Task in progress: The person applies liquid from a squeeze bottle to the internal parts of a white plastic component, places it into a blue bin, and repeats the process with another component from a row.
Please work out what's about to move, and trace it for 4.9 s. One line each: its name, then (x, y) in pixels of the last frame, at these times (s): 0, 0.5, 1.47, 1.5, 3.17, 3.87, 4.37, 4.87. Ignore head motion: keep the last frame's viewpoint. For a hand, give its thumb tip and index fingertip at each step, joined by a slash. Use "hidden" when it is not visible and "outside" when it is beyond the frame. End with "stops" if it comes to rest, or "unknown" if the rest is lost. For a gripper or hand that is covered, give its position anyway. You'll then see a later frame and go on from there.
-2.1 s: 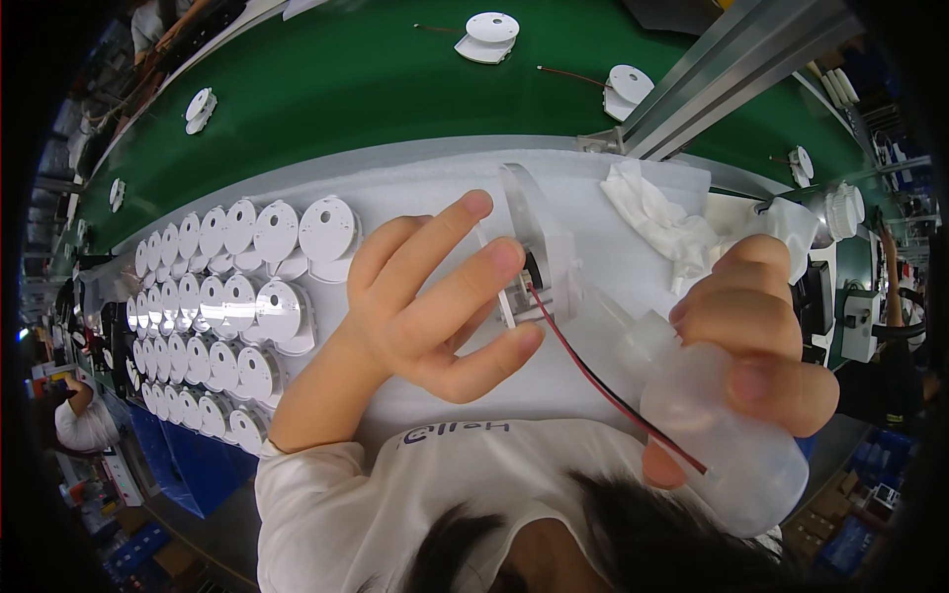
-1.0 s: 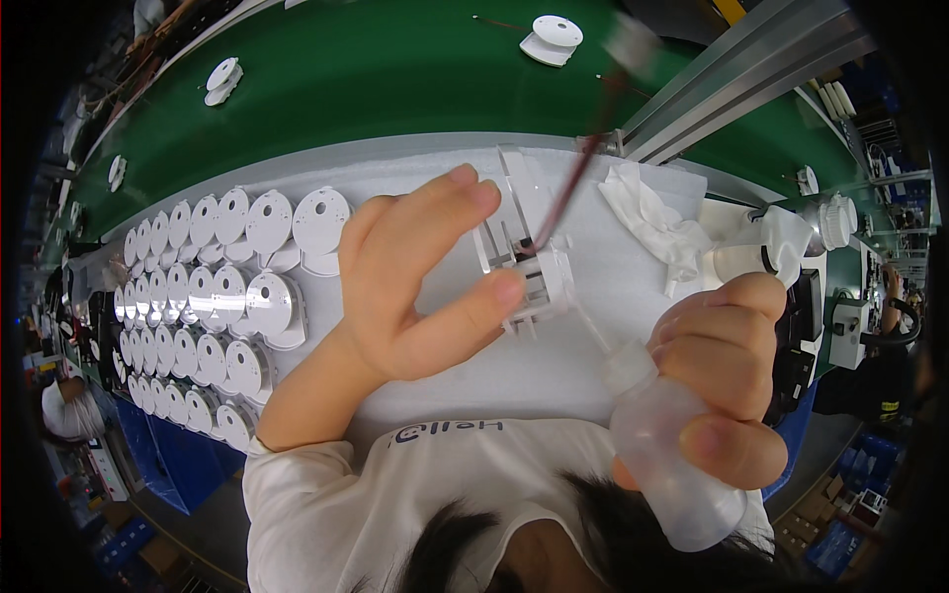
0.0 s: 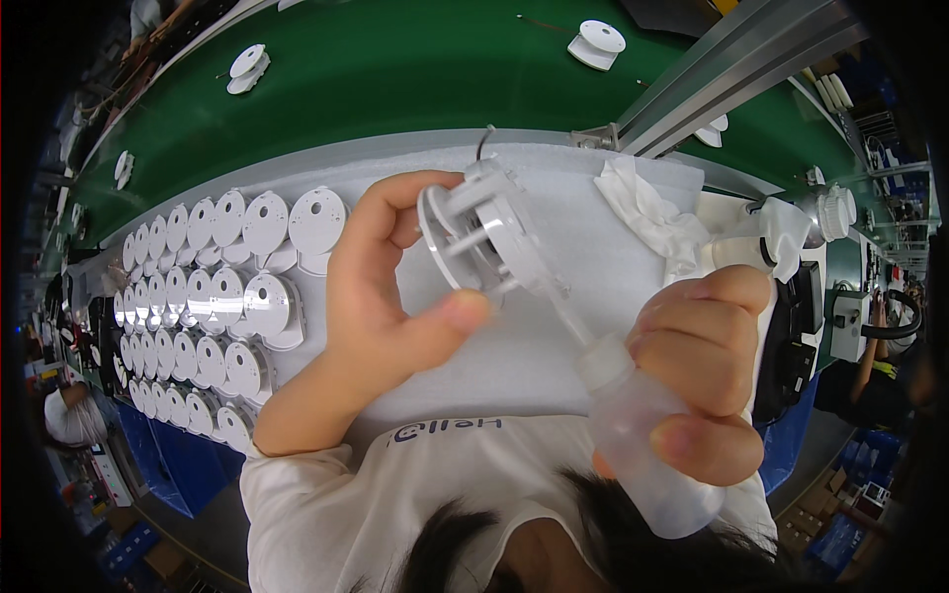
translucent squeeze bottle: (648, 442) (642, 436) (463, 205) stops
white plastic component with wire: (482, 234) (459, 211) (520, 131) stops
white plastic component with wire: (248, 67) (248, 67) (248, 67) (248, 67) (267, 443) (340, 414) (355, 404) (373, 382)
white plastic component with wire: hidden hidden hidden hidden hidden (278, 117) (278, 117) (288, 97)
left hand: (485, 308)/(447, 179) (394, 226)/(449, 173) (405, 50)/(357, 53) (391, 40)/(342, 46) (318, 410)/(256, 380) (380, 393)/(326, 361) (394, 400)/(338, 371) (404, 398)/(344, 362)
right hand: (589, 476)/(679, 436) (578, 468)/(666, 425) (517, 261)/(492, 241) (524, 263)/(500, 244) unknown

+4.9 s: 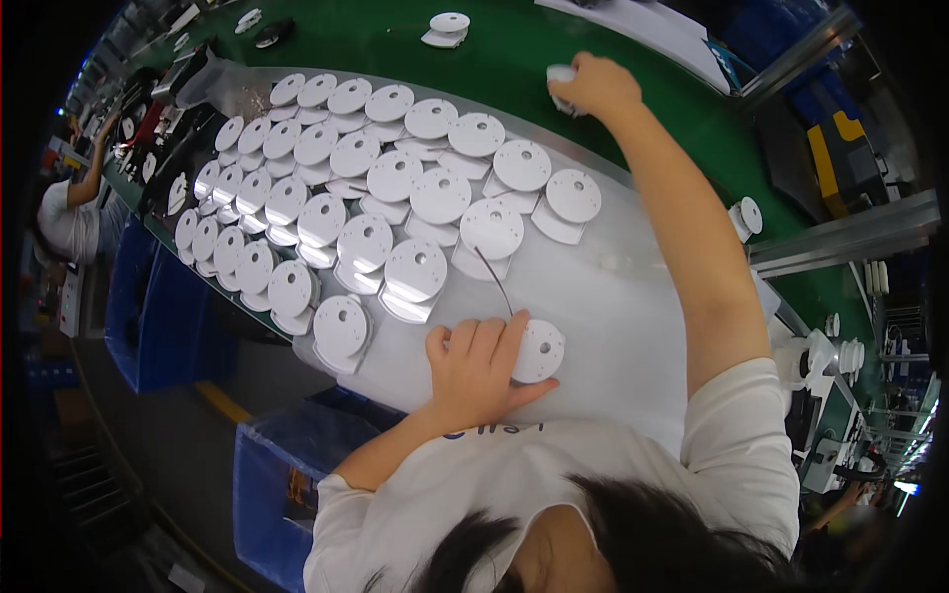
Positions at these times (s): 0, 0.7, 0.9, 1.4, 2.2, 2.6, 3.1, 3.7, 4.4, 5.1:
translucent squeeze bottle: (630, 258) (630, 258) (630, 258) (630, 258) (630, 258) (630, 258) (630, 258) (613, 243) (796, 247) (734, 223)
white plastic component with wire: (535, 351) (425, 370) (416, 358) (406, 350) (408, 354) (392, 354) (376, 344) (376, 336) hidden hidden
white plastic component with wire: (564, 86) (516, 323) (522, 310) (536, 260) stops
white plastic component with wire: (446, 28) (446, 28) (446, 28) (446, 28) (446, 28) (446, 28) (446, 28) (446, 28) (446, 28) (615, 98)
left hand: (547, 378)/(522, 323) (458, 376)/(396, 344) (447, 365)/(385, 334) (441, 355)/(375, 325) (441, 360)/(376, 333) (427, 355)/(358, 333) (416, 339)/(345, 325) (394, 344)/(331, 317) (620, 77)/(592, 46) (624, 91)/(590, 75)
right hand: (553, 89)/(576, 72) (565, 312)/(518, 315) (560, 298)/(517, 299) (553, 275)/(523, 269) (671, 296)/(658, 261) (675, 306)/(667, 270) (663, 317)/(656, 282) (632, 274)/(637, 237) (829, 294)/(821, 237) (720, 260)/(767, 225)

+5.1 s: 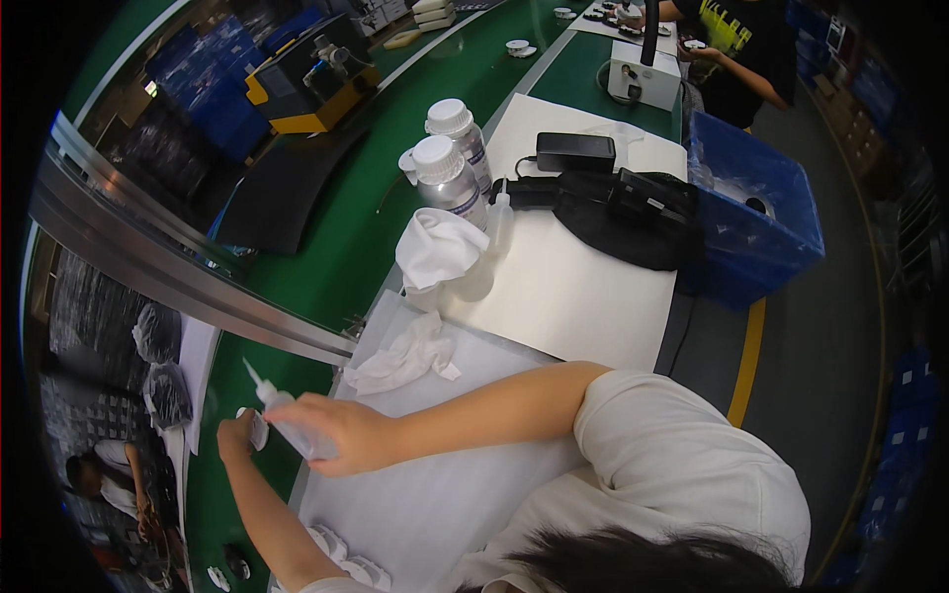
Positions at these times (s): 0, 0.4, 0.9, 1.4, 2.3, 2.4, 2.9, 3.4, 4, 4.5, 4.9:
translucent squeeze bottle: (295, 424) (304, 452) (314, 450) (321, 445) (325, 395) (329, 394) (322, 397) (324, 405) (325, 420) (326, 422) (327, 411)
white plastic component with wire: (254, 430) (236, 520) outside outside outside stops
left hand: (248, 413)/(242, 436) (239, 518)/(215, 518) outside outside outside outside outside outside outside outside outside
right hand: (320, 467)/(274, 422) (355, 473)/(311, 477) (362, 453)/(318, 456) (362, 438)/(320, 439) (346, 387)/(305, 369) (349, 385)/(307, 367) (347, 386)/(304, 367) (358, 395)/(315, 376) (360, 409)/(316, 394) (356, 412)/(314, 397) (355, 402)/(313, 385)

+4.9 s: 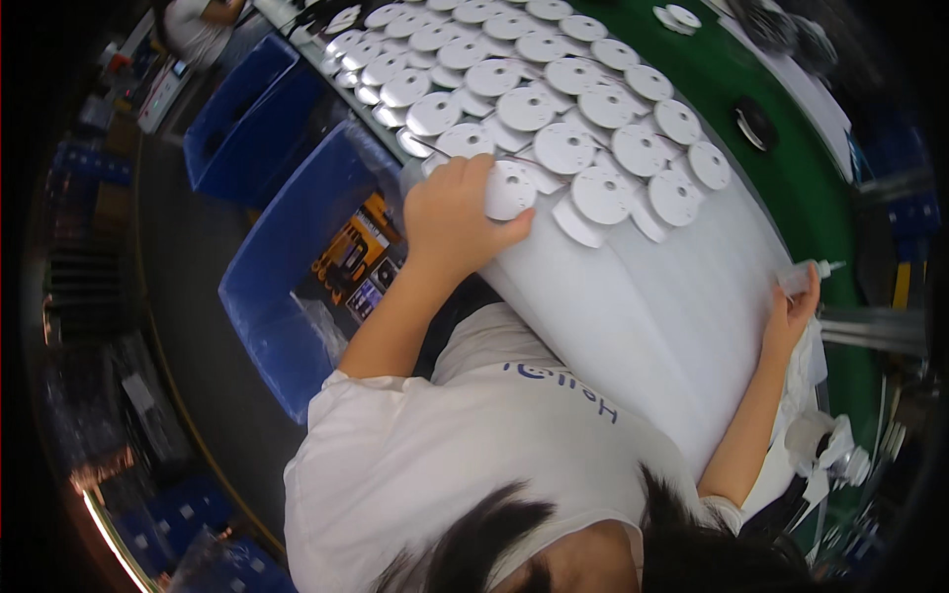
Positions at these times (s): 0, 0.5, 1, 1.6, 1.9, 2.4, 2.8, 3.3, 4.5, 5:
translucent squeeze bottle: (799, 277) (807, 281) (796, 281) (786, 275) (789, 271) (777, 263) (783, 270) (796, 296) (860, 423) (845, 412)
white plastic component with wire: (507, 190) (324, 206) (493, 217) (515, 190) (535, 186) hidden hidden hidden (587, 205) (587, 205)
white plastic component with wire: (676, 19) (676, 19) (676, 19) (676, 19) (676, 19) (745, 78) (748, 92) (821, 162) (751, 306) (756, 302)
left hand: (522, 214)/(489, 165) (340, 212)/(308, 200) (510, 252)/(492, 182) (518, 220)/(494, 165) (521, 203)/(512, 149) (754, 90)/(748, 65) (752, 104)/(741, 86) (812, 191)/(818, 124) (737, 322)/(764, 325) (743, 314)/(769, 331)
right hand: (778, 289)/(809, 265) (788, 292)/(817, 268) (778, 297)/(806, 270) (765, 295)/(790, 265) (765, 296)/(792, 263) (752, 298)/(772, 260) (757, 300)/(779, 266) (766, 299)/(807, 282) (822, 471)/(876, 406) (803, 451)/(869, 399)

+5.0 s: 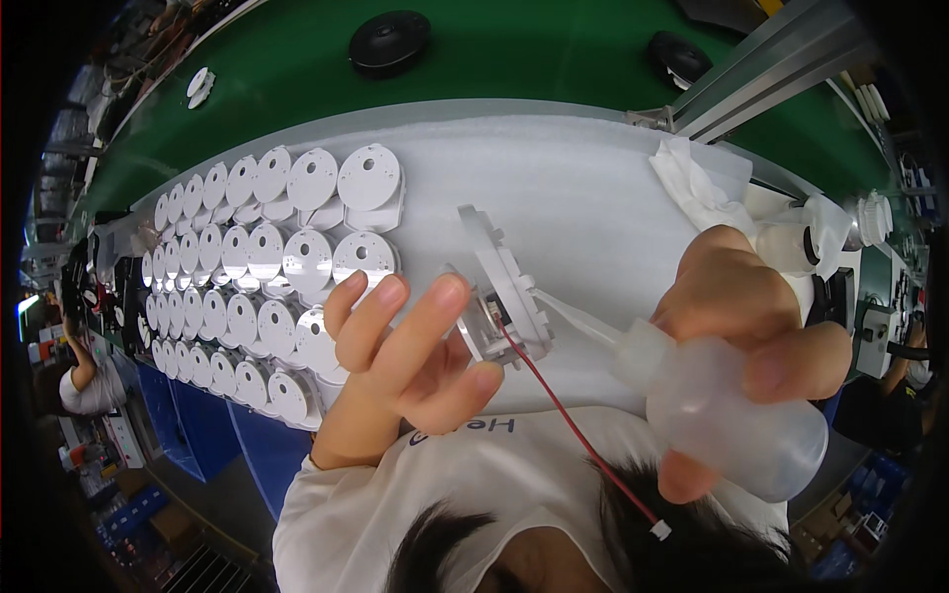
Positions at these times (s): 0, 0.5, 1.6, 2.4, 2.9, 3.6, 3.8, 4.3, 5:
translucent squeeze bottle: (724, 412) (698, 428) (628, 450) (612, 453) (608, 447) (568, 177) (551, 170) (557, 167) (508, 164)
white plastic component with wire: (497, 296) (502, 297) (476, 275) (474, 281) (437, 269) (288, 298) (333, 111) (612, 66) (612, 66)
white plastic component with wire: (199, 86) (199, 86) (199, 86) (199, 86) (199, 86) (199, 86) (199, 86) (199, 86) (353, 15)
left hand: (484, 337)/(490, 371) (469, 332)/(495, 375) (494, 303)/(439, 285) (502, 346)/(400, 233) (419, 353)/(384, 219) (309, 374)/(212, 260) (354, 137)/(270, 98) outside (339, 11)/(317, 26)
right hand: (644, 513)/(778, 370) (611, 500)/(723, 393) (568, 485)/(657, 451) (568, 487)/(638, 468) (569, 477)/(629, 453) (581, 137)/(539, 183) (549, 142)/(521, 186) (569, 133)/(531, 174) (512, 136)/(484, 177)

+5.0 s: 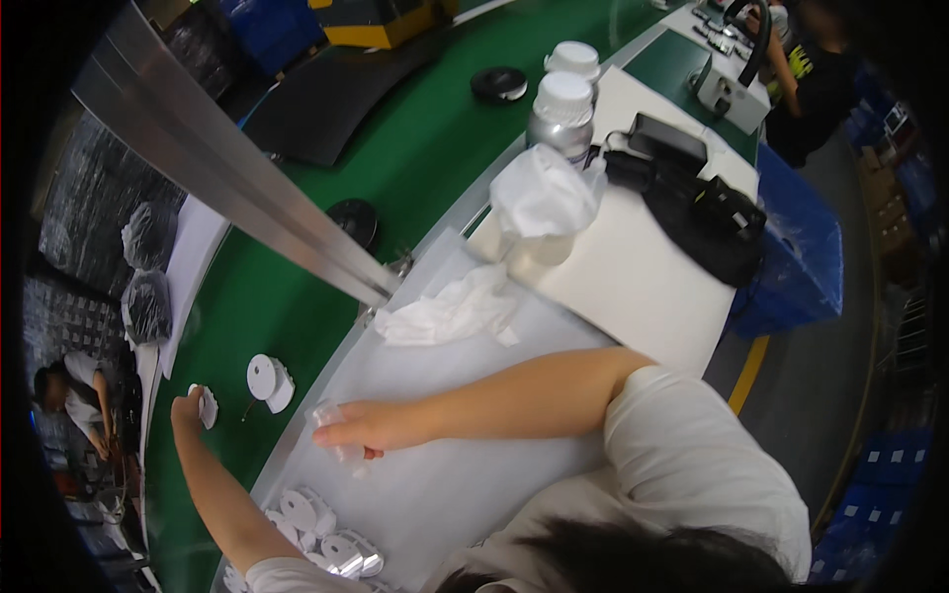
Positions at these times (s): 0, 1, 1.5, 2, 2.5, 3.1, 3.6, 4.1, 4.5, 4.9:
translucent squeeze bottle: (340, 434) (320, 415) (438, 576) (442, 585) outside (470, 592) (462, 588) (462, 586) (364, 453) (349, 417)
white plastic component with wire: (205, 405) (308, 562) (368, 547) (385, 539) (380, 538) (363, 542) (366, 544) (355, 545) (279, 557) (259, 399)
left hand: (199, 376)/(199, 393) (344, 560)/outside (408, 551)/(403, 580) (412, 550)/(418, 576) (411, 553)/(387, 571) (410, 535)/(337, 567) (419, 553)/(325, 550) (373, 592)/(324, 540) (288, 583)/(254, 556) (263, 362)/(242, 378)
right hand: (319, 428)/(342, 448) (308, 463)/(300, 428) outside/(395, 564) outside/(411, 584) outside/(447, 592) (471, 583)/outside (468, 580)/outside (473, 589)/(448, 587) (357, 434)/(342, 443) (336, 403)/(343, 426)

